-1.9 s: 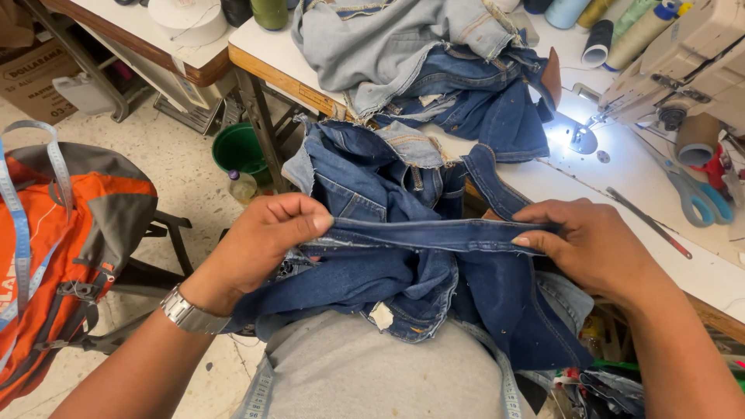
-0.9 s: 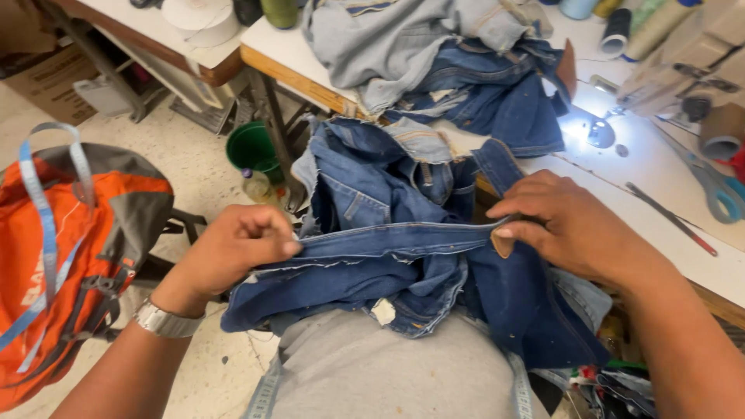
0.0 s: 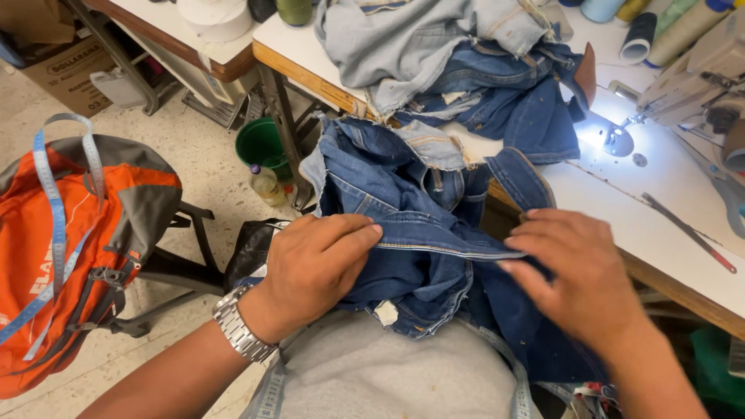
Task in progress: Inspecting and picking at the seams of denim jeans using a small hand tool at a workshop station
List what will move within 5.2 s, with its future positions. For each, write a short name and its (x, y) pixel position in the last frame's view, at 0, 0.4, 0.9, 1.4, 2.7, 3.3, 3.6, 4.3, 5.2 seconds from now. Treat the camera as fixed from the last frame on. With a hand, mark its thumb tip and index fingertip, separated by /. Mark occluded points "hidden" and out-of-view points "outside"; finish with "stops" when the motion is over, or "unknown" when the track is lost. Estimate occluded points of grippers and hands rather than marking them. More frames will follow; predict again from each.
dark blue denim jeans with frayed edges: (407, 239) (412, 231) (399, 199) (410, 207) (400, 221) (388, 223) (385, 223) (392, 218) (395, 227)
scissors with blue and gray handles: (719, 180) (719, 180) hidden hidden hidden (505, 300) (521, 314) (528, 321) (527, 334)
left hand: (367, 238)/(375, 232) (358, 170)/(357, 182) (436, 226)/(441, 227) (435, 257)/(425, 242) (433, 255)/(425, 271) (430, 264)/(440, 261) (433, 274)/(438, 269) (444, 279)/(454, 277) (450, 311)/(449, 319)
right hand: (509, 262)/(510, 248) (471, 261)/(478, 260) (438, 276)/(433, 235) (457, 225)/(450, 217) (623, 249)/(623, 251) (459, 284)/(467, 278) (456, 288)/(462, 282) (469, 297)/(473, 287) (468, 312)/(475, 298)

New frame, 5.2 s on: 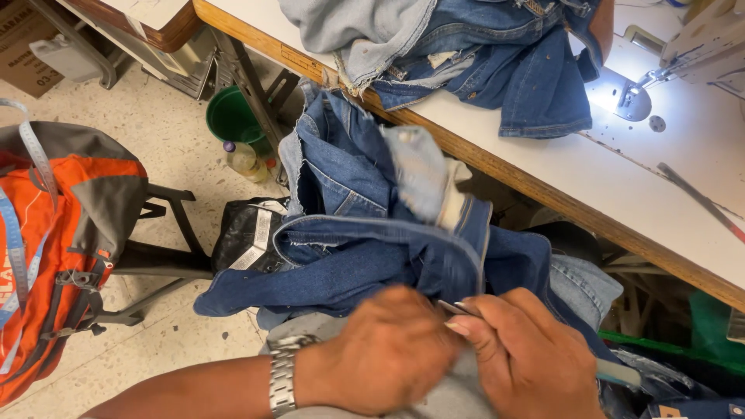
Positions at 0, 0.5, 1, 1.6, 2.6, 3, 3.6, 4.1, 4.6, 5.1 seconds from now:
dark blue denim jeans with frayed edges: (378, 233) (385, 228) (378, 227) (384, 219) (386, 229) (383, 224) (386, 225) (389, 226) (382, 223) (391, 224)
scissors with blue and gray handles: (530, 343) (536, 311) (521, 311) (521, 318) (506, 308) (512, 320) (519, 325) (515, 328) (507, 310) (511, 319)
left hand: (444, 332)/(443, 338) (448, 304)/(445, 307) (432, 308)/(432, 305) (429, 280)/(424, 279) (432, 288)/(431, 286) (429, 282)/(429, 281) (429, 285)/(424, 285) (430, 288)/(425, 289) (425, 289)/(427, 289) (431, 287)/(432, 287)
right hand: (464, 323)/(472, 303) (465, 301)/(471, 276) (460, 285)/(470, 282) (442, 293)/(458, 284) (451, 281)/(458, 275) (442, 291)/(449, 284) (442, 294)/(450, 288) (443, 301)/(448, 290) (454, 288)/(457, 270) (442, 296)/(448, 279)

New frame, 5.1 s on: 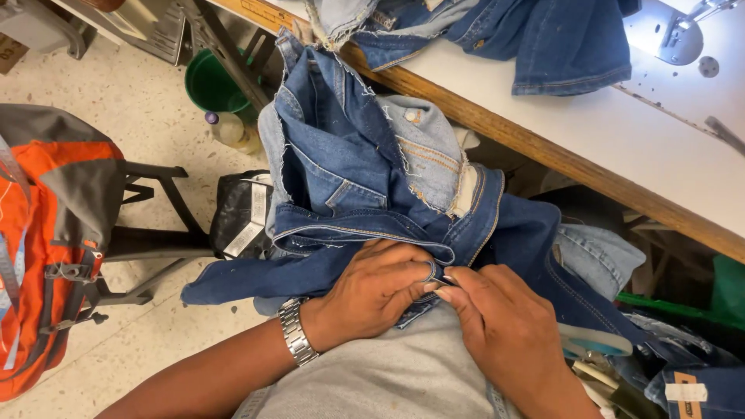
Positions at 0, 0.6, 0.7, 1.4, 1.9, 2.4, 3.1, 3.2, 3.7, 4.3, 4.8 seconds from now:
scissors with blue and gray handles: (524, 317) (533, 332) (533, 331) (532, 333) (530, 321) (534, 324) (539, 333) (541, 333) (516, 323) stops
left hand: (432, 283)/(434, 280) (433, 287)/(432, 283) (433, 287)/(433, 284) (433, 289)/(433, 284) (435, 288)/(437, 283) (435, 290)/(435, 290) (427, 287)/(433, 292) (424, 288)/(434, 292) (439, 303)/(449, 297) (436, 295)/(441, 291) (437, 295)/(441, 291)
right hand: (445, 291)/(451, 270) (451, 296)/(457, 280) (450, 297)/(457, 281) (448, 296)/(456, 281) (466, 294)/(467, 274) (450, 305)/(459, 286) (453, 310)/(464, 292) (454, 312)/(464, 293) (443, 308)/(444, 293) (451, 305)/(447, 288) (458, 304)/(447, 289)

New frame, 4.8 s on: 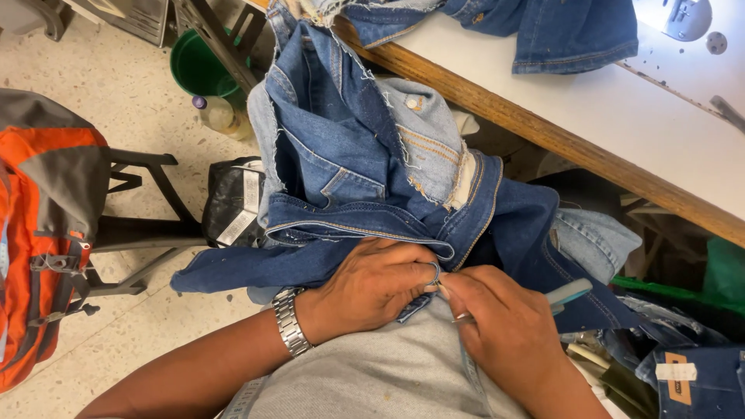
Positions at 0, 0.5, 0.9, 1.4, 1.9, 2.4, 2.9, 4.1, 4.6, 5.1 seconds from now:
scissors with blue and gray handles: (514, 307) (520, 303) (533, 320) (532, 321) (509, 303) (529, 321) (536, 324) (522, 320) (528, 305) (524, 302)
right hand: (454, 294)/(443, 278) (457, 292)/(458, 277) (463, 297)/(465, 286) (446, 294)/(457, 289) (446, 281)/(448, 281) (451, 294)/(456, 288) (448, 295)/(457, 296) (444, 291)/(454, 293) (454, 296)/(454, 275) (451, 300)/(453, 292)

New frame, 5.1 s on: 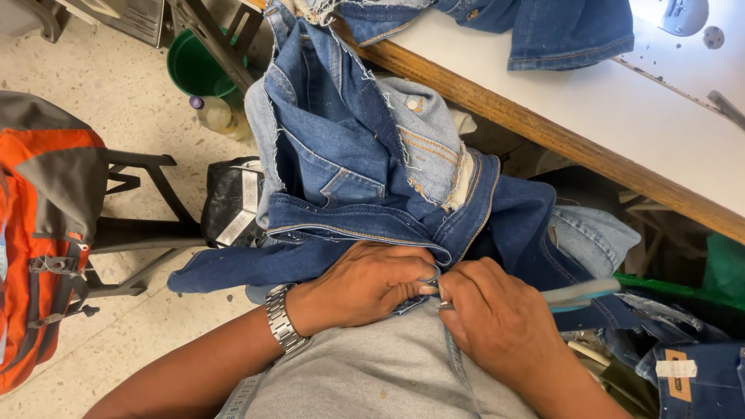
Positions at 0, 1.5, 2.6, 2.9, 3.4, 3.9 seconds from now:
scissors with blue and gray handles: (521, 300) (598, 302) (523, 319) (531, 318) (539, 326) (550, 330)
right hand: (449, 299)/(450, 291) (590, 248)/(590, 262) (452, 296)/(465, 291) (451, 294)/(465, 290) (450, 298)/(467, 304) (468, 304)/(481, 295)

